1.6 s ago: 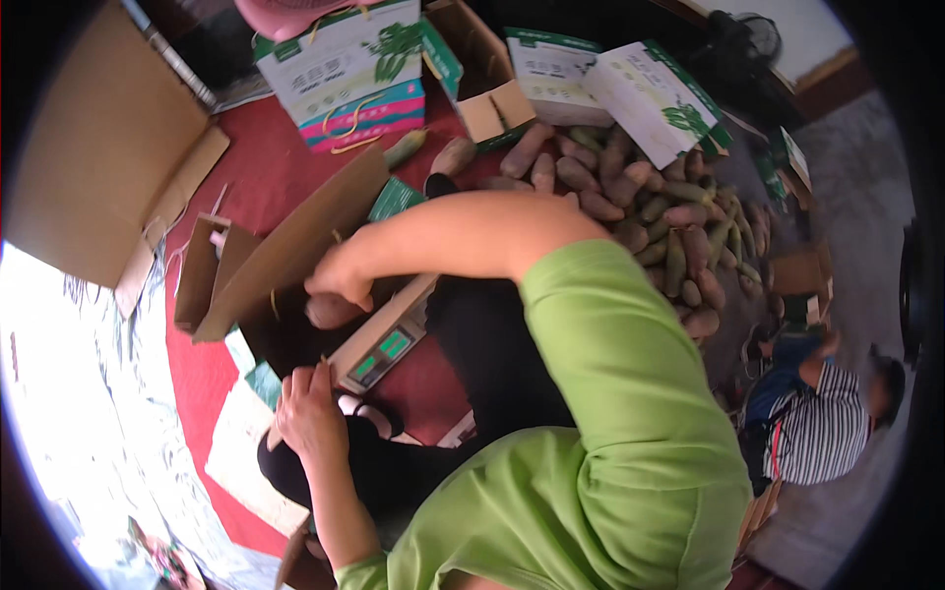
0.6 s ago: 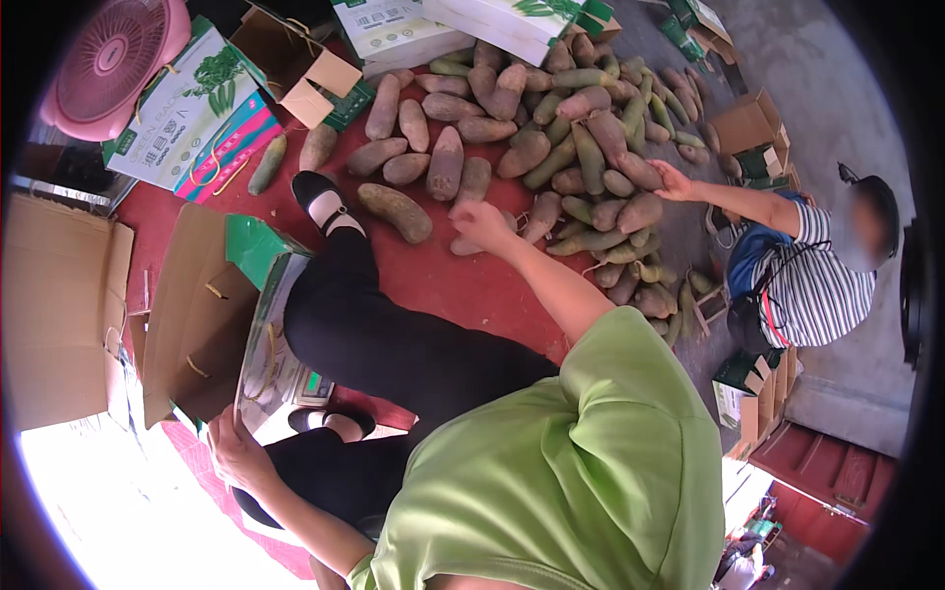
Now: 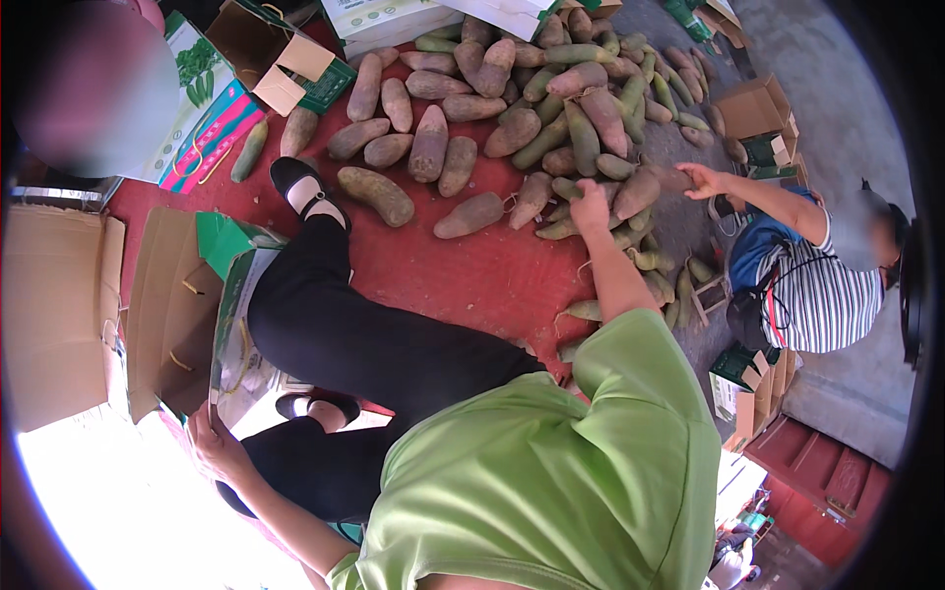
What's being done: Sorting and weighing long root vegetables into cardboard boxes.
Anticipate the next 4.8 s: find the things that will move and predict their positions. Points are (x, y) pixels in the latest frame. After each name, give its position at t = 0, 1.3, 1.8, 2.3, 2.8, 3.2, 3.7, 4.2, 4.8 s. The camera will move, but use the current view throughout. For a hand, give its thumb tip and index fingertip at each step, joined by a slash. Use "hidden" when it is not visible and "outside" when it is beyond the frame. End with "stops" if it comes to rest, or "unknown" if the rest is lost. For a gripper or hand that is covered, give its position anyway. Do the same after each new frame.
green and white cardboard box with yellow handles: (210, 322) (203, 340) (195, 345) (190, 329) (200, 322) (207, 321) (205, 321) (203, 319) (199, 334)
thick green radish: (607, 193) (503, 160) (64, 462) hidden hidden hidden hidden hidden hidden
long green radish: (582, 137) (582, 137) (582, 137) (582, 137) (582, 137) (582, 137) (582, 137) (537, 127) (507, 165)
left hand: (210, 409)/(206, 402) (227, 418)/(219, 405) (227, 409)/(221, 398) (224, 409)/(218, 396) (218, 409)/(213, 398) (214, 410)/(210, 403) (215, 418)/(209, 406) (216, 430)/(208, 415) (228, 425)/(217, 407)
right hand: (574, 199)/(581, 183) (577, 134)/(573, 106) (166, 219)/(130, 185) (192, 385)/(176, 371) (391, 189)/(385, 179) (540, 240)/(539, 241) (543, 193)/(551, 186) (535, 161)/(556, 159) (542, 172)/(541, 179)

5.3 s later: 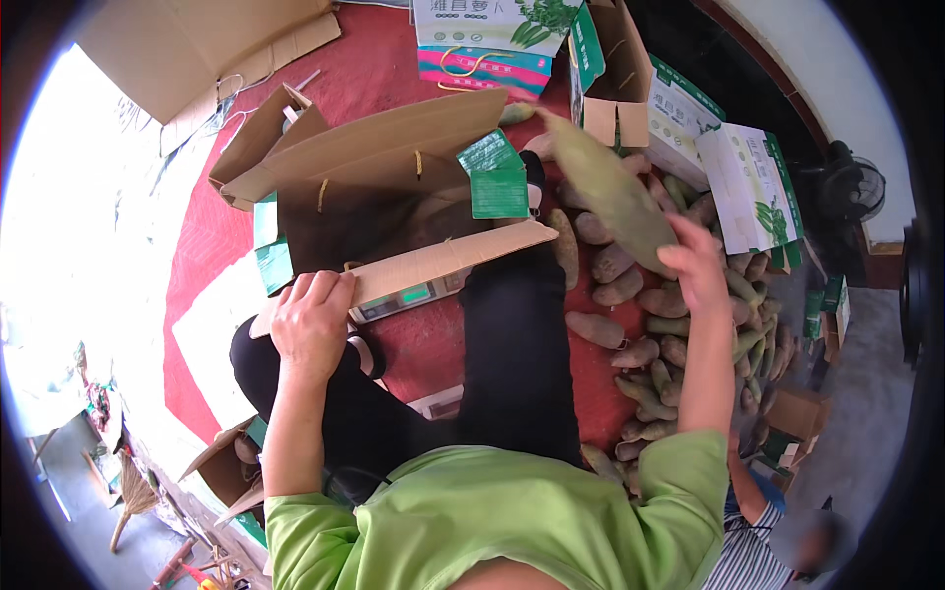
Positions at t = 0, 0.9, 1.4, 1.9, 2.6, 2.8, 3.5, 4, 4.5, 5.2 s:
green and white cardboard box with yellow handles: (387, 209) (403, 193) (403, 195) (385, 188) (398, 190) (401, 188) (387, 199) (379, 209) (370, 198) (404, 194)
long green radish: (616, 195) (424, 207) stops
long tapered green radish: (638, 392) (638, 392) (638, 392) (638, 392) (638, 392) (644, 400) (656, 393) (673, 208) hidden hidden
left hand: (346, 294)/(349, 279) (332, 283)/(340, 266) (327, 265)/(328, 258) (300, 275)/(302, 265) (312, 281)/(320, 269) (315, 284)/(323, 267) (341, 286)/(346, 273) (346, 288)/(349, 279) (340, 289)/(343, 277) (333, 273)/(335, 265)
right hand: (664, 253)/(647, 217) (530, 153)/(535, 133) (540, 416)/(540, 420) (633, 403)/(639, 402) (651, 411)/(667, 410) (649, 413)/(659, 412) (652, 388)/(676, 379) (736, 256)/(782, 210) (334, 251)/(331, 205) (567, 356)/(568, 350)

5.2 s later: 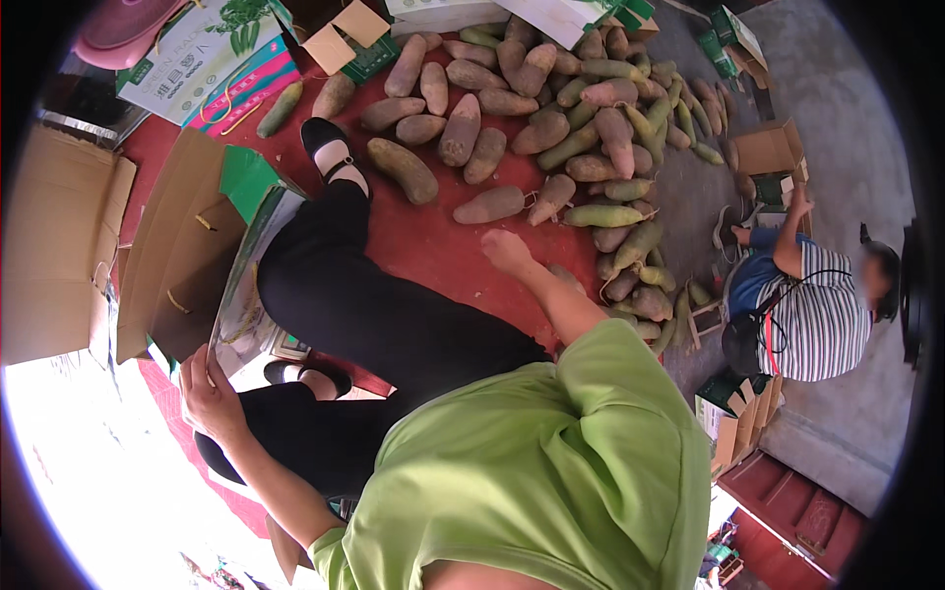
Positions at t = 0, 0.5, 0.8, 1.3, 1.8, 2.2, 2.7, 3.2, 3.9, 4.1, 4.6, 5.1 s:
green and white cardboard box with yellow handles: (207, 258) (214, 253) (220, 246) (196, 247) (165, 294) (158, 305) (179, 282) (211, 260) (217, 244) (212, 248) (193, 257) (160, 292)
large reddish radish: (551, 198) (551, 198) (555, 199) (560, 197) (465, 112) (238, 182) (232, 263) stops
short brownish radish: (567, 279) (567, 279) (567, 279) (567, 279) (567, 279) (567, 279) (567, 279) (561, 279) (553, 280) (548, 284) (541, 278) (433, 117)
left hand: (207, 353)/(205, 347) (202, 369)/(196, 361) (205, 367)/(200, 355) (219, 376)/(210, 356) (226, 367)/(217, 354) (225, 360)/(218, 351) (217, 359)/(212, 350) (210, 358)/(206, 349) (204, 362)/(200, 352) (207, 364)/(202, 356) (217, 361)/(211, 350) (226, 357)/(213, 350)
right hand: (485, 250)/(483, 244) (527, 223)/(530, 226) (542, 209)/(541, 215) (557, 207)/(554, 213) (508, 146)/(502, 142) (251, 172)/(276, 167) (203, 189)/(202, 173) (523, 274)/(525, 272) (555, 285)/(558, 265) (554, 285)/(556, 270) (544, 294)/(548, 263) (461, 132)/(481, 77)

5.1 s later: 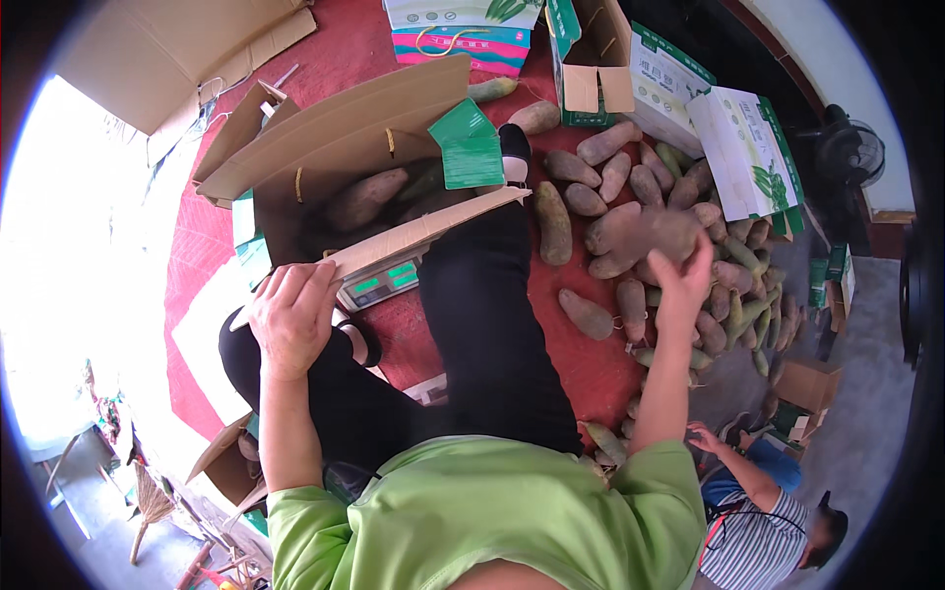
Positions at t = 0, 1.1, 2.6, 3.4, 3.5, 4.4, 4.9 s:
left hand: (335, 281)/(329, 266) (325, 282)/(326, 260) (595, 415)/(606, 404) (613, 436)/(638, 381) (609, 488)/(644, 419) (638, 502)/(663, 462) (653, 395)/(650, 380)
right hand: (654, 254)/(690, 222) (579, 121)/(578, 106) (551, 259)/(550, 257) (567, 190)/(563, 186) (570, 175)/(568, 173) (541, 210)/(539, 203) (533, 231)/(536, 226)

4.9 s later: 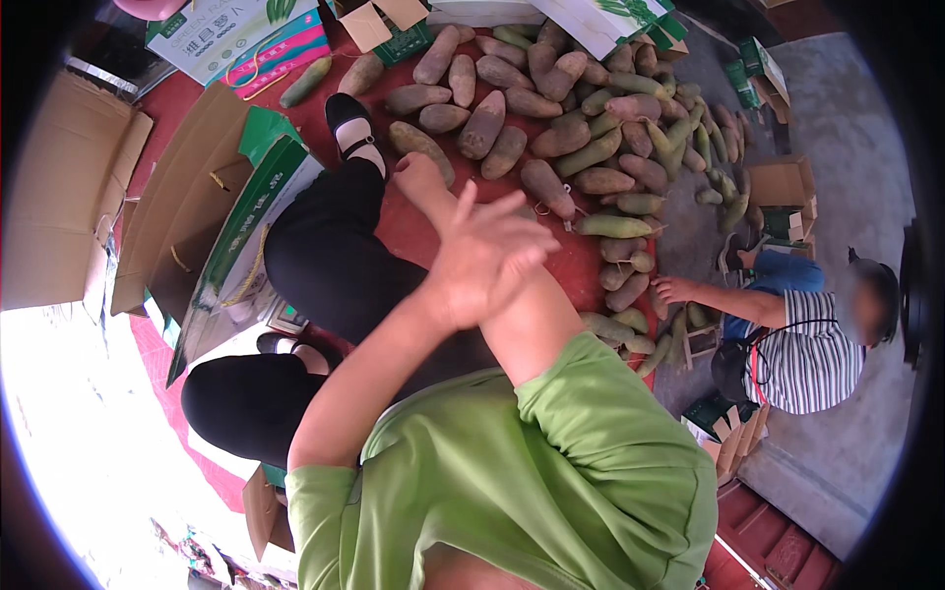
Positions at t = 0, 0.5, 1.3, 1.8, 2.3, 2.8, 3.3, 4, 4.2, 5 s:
green and white cardboard box with yellow handles: (219, 236) (219, 236) (219, 236) (219, 236) (219, 236) (219, 236) (205, 245) (205, 249) (208, 244) (207, 231)
curved green radish: hidden hidden (652, 264) (652, 264) (634, 257) (637, 249) (542, 149) (146, 310) hidden hidden
left hand: (542, 261)/(548, 246) (534, 269)/(536, 273) (511, 245)/(513, 227) (397, 327)/(390, 283) (150, 387)/(134, 363) (156, 339)/(150, 322) (214, 338)/(206, 325) (216, 334)/(209, 324) (210, 340)/(203, 329) (186, 330)/(184, 323)
right hand: (394, 174)/(397, 168) (407, 190)/(404, 182) (389, 179)/(387, 174) (485, 189)/(490, 181) (614, 251)/(610, 250) (643, 242)/(640, 238) (645, 136)/(633, 138) (172, 184)/(179, 188) (261, 103)/(263, 109) (571, 317)/(574, 316)

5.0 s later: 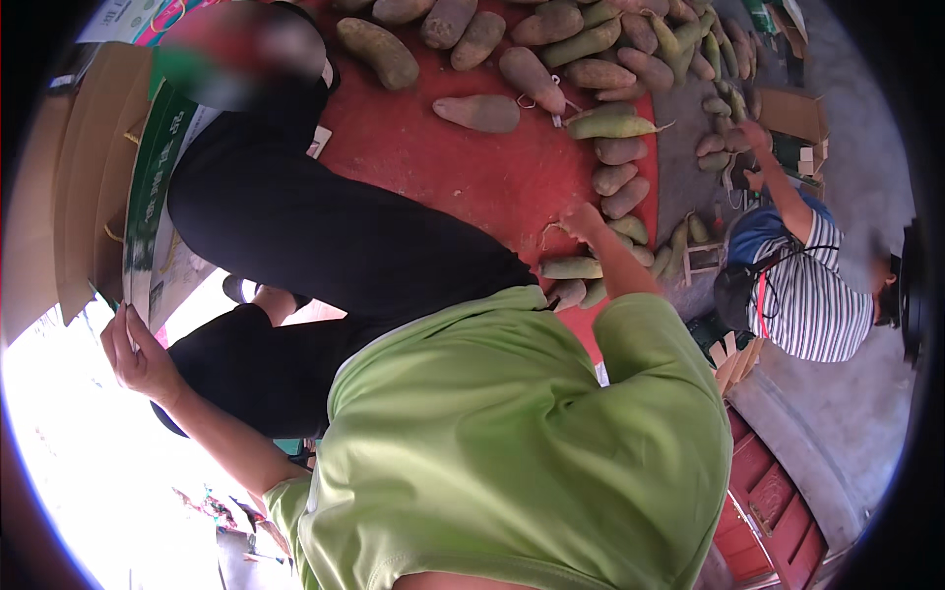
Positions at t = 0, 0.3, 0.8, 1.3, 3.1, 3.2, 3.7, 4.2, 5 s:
green and white cardboard box with yellow handles: (133, 192) (120, 203) (119, 199) (151, 185) (128, 225) (128, 226) (143, 208) (141, 195) (133, 200)
pale green radish with long root: (594, 240) (582, 228) (585, 234) (662, 236) (58, 348) (59, 349) hidden hidden hidden
left hand: (128, 311)/(124, 303) (115, 331)/(113, 325) (118, 331)/(114, 324) (147, 311)/(138, 301) (152, 328)/(137, 327) (152, 329)/(137, 328) (139, 322)/(128, 315) (120, 355)/(111, 343) (113, 354)/(97, 339)
right hand: (561, 222)/(565, 221) (521, 244)/(519, 241) (520, 243)/(525, 235) (600, 188)/(602, 183) (46, 294)/(45, 286) (46, 287)/(44, 277) outside (545, 163)/(544, 160) (502, 287)/(505, 281)

